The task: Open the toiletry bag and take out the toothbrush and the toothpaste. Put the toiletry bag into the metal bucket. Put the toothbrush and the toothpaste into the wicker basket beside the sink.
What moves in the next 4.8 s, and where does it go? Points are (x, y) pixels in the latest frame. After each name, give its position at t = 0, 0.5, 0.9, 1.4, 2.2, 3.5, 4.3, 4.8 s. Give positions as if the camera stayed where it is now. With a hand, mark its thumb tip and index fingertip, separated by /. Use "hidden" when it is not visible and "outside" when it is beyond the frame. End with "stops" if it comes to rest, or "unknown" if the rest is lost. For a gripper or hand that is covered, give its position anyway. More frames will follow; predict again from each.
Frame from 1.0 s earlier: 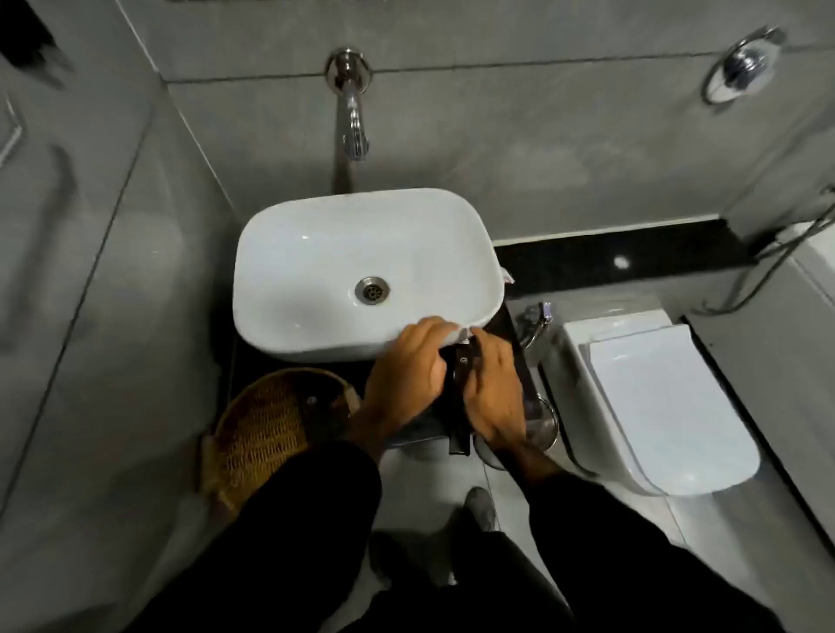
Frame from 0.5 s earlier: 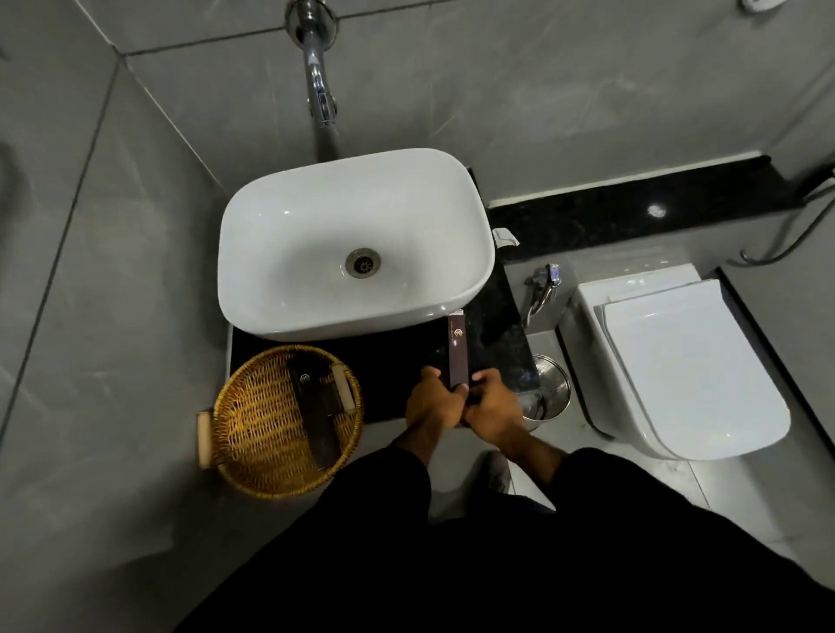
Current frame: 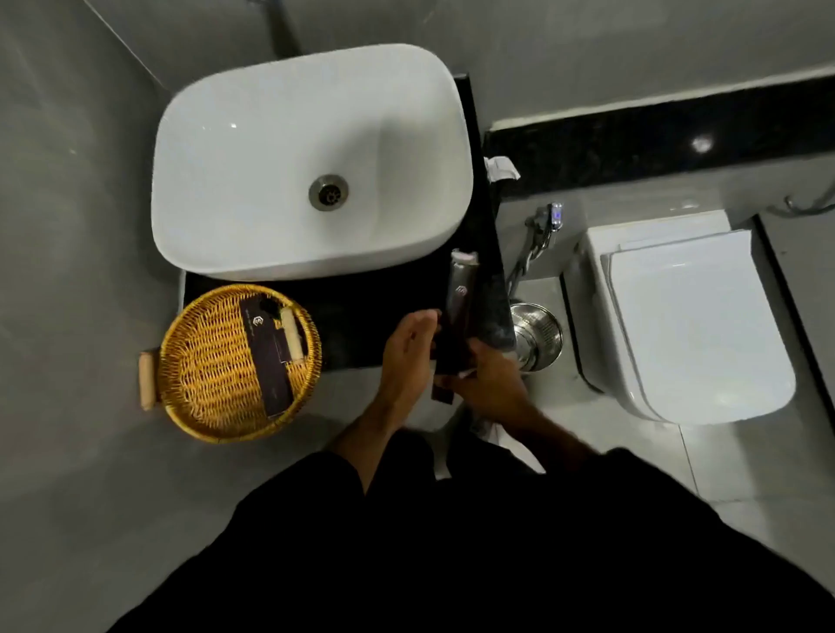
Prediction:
long dark brown toiletry box: (454, 326) (466, 386) (487, 444) (473, 512) (508, 483) (554, 335) hidden hidden
white toothbrush: hidden hidden hidden hidden (466, 402) (505, 390) (352, 407) (240, 396)
small toothpaste tube with red cap: hidden hidden hidden hidden (452, 332) (485, 310) (276, 357) (192, 402)
left hand: (432, 315)/(443, 315) (421, 334)/(435, 335) (416, 386)/(431, 384) (434, 404)/(468, 411) (438, 305)/(460, 338) (496, 279)/(502, 310) (255, 317)/(280, 316) (187, 367)/(205, 359)
right hand: (437, 379)/(450, 355) (495, 447)/(489, 413) (511, 490)/(520, 438) (436, 608)/(452, 543) (536, 569)/(548, 545) (531, 369)/(528, 373) (348, 407)/(338, 414) (232, 402)/(240, 399)

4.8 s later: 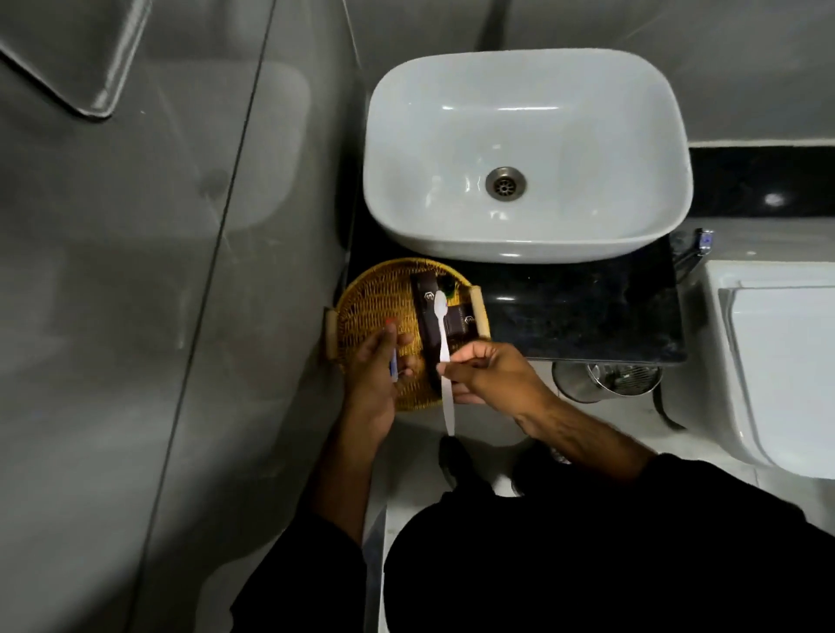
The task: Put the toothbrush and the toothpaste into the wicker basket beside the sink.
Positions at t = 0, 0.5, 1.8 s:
white toothbrush: (445, 363) (408, 344) (403, 337)
small toothpaste tube with red cap: (393, 362) (376, 337) (384, 329)
left hand: (396, 326)/(406, 322) (384, 323)/(393, 315) (382, 335)/(375, 326)
right hand: (438, 368)/(443, 366) (406, 347)/(415, 350) (406, 340)/(407, 345)

